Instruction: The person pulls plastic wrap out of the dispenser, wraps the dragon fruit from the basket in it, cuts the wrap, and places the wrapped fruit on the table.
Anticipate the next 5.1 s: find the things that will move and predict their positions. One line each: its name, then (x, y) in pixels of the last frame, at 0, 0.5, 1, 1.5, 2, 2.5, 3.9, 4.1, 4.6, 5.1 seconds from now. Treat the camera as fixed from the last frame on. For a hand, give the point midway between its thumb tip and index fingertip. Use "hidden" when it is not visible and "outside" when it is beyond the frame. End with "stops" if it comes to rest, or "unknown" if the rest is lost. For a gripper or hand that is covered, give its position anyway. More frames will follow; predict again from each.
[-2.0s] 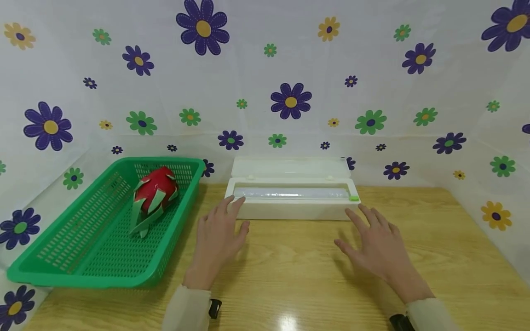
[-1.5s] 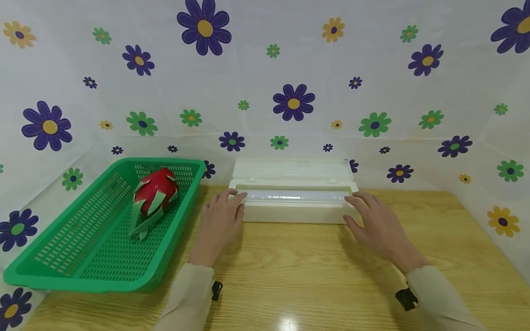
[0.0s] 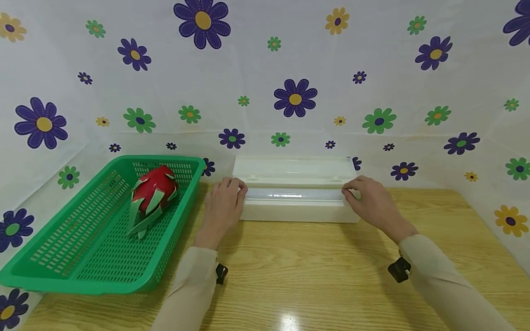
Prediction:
left hand: (239, 187) (239, 182) (243, 182) (244, 183) (241, 187) (241, 182) (241, 183) (242, 180) (240, 181) (238, 176)
right hand: (330, 191) (330, 187) (330, 186) (330, 187) (330, 188) (332, 186) (332, 187) (332, 186) (332, 184) (334, 179)

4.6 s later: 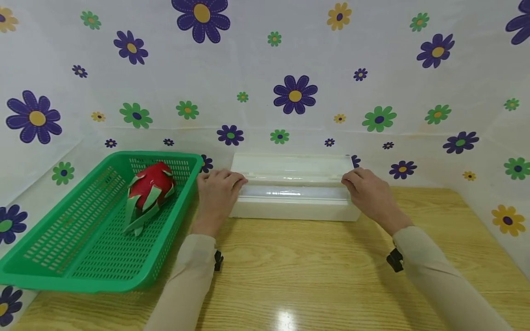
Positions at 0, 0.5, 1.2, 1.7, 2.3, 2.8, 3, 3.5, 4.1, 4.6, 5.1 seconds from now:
clear plastic wrap sheet: (294, 186) (294, 184) (294, 183) (295, 182) (295, 180) (295, 179) (295, 179) (294, 178) stops
left hand: (238, 178) (236, 174) (236, 170) (235, 167) (234, 164) (234, 162) (234, 161) (232, 157) (230, 155) stops
right hand: (331, 182) (333, 177) (335, 174) (337, 171) (340, 168) (340, 167) (339, 165) (340, 161) (340, 157) (338, 154) (339, 152)

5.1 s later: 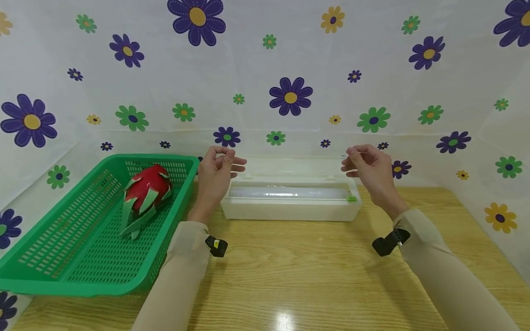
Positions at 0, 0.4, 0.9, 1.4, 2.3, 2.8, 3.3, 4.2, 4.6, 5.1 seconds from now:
clear plastic wrap sheet: (289, 175) (289, 173) (289, 172) (290, 170) (290, 168) (290, 166) (290, 166) (290, 163) stops
left hand: (227, 153) (228, 152) (227, 148) (227, 146) (226, 143) (225, 141) (224, 139) (223, 135) (223, 133) (222, 131)
right hand: (334, 153) (334, 151) (336, 149) (337, 147) (338, 143) (337, 139) (338, 139) (339, 134) stops

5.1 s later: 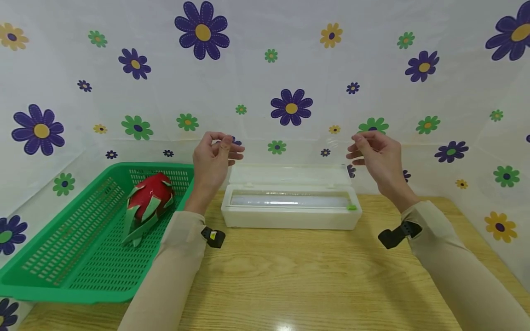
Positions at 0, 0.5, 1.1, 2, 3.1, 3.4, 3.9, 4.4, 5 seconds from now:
clear plastic wrap sheet: (291, 169) (291, 168) (291, 167) (292, 164) (291, 160) (291, 159) (291, 158) stops
left hand: (225, 139) (224, 137) (224, 136) (223, 132) (222, 125) (221, 124) (221, 120) (221, 117) (220, 114)
right hand: (340, 139) (341, 137) (342, 135) (343, 131) (343, 123) (343, 121) (344, 119) (346, 116) (347, 113)

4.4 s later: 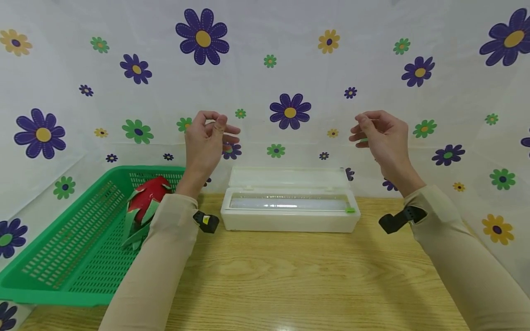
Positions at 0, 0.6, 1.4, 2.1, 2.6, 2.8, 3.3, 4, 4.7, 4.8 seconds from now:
clear plastic wrap sheet: (291, 159) (291, 158) (291, 155) (290, 153) (290, 152) (290, 151) (290, 149) (291, 147) stops
left hand: (221, 121) (220, 118) (219, 113) (218, 110) (216, 108) (216, 106) (215, 103) (215, 99) (214, 94) (214, 93)
right hand: (344, 120) (345, 116) (347, 113) (347, 109) (348, 107) (348, 106) (349, 102) (353, 99) (354, 94) (354, 93)

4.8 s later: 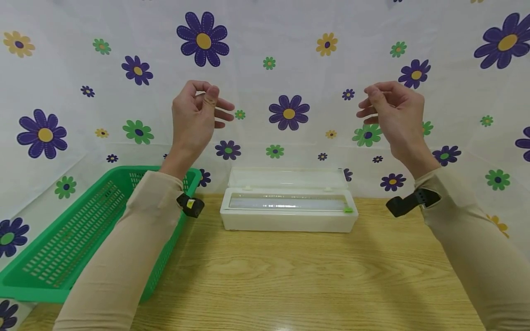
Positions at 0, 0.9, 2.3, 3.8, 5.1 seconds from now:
clear plastic wrap sheet: (290, 144) (290, 140) (290, 133) (291, 128) (292, 125)
left hand: (214, 94) (212, 87) (210, 76) (206, 66) (199, 63)
right hand: (352, 95) (353, 88) (356, 79) (360, 70) (370, 65)

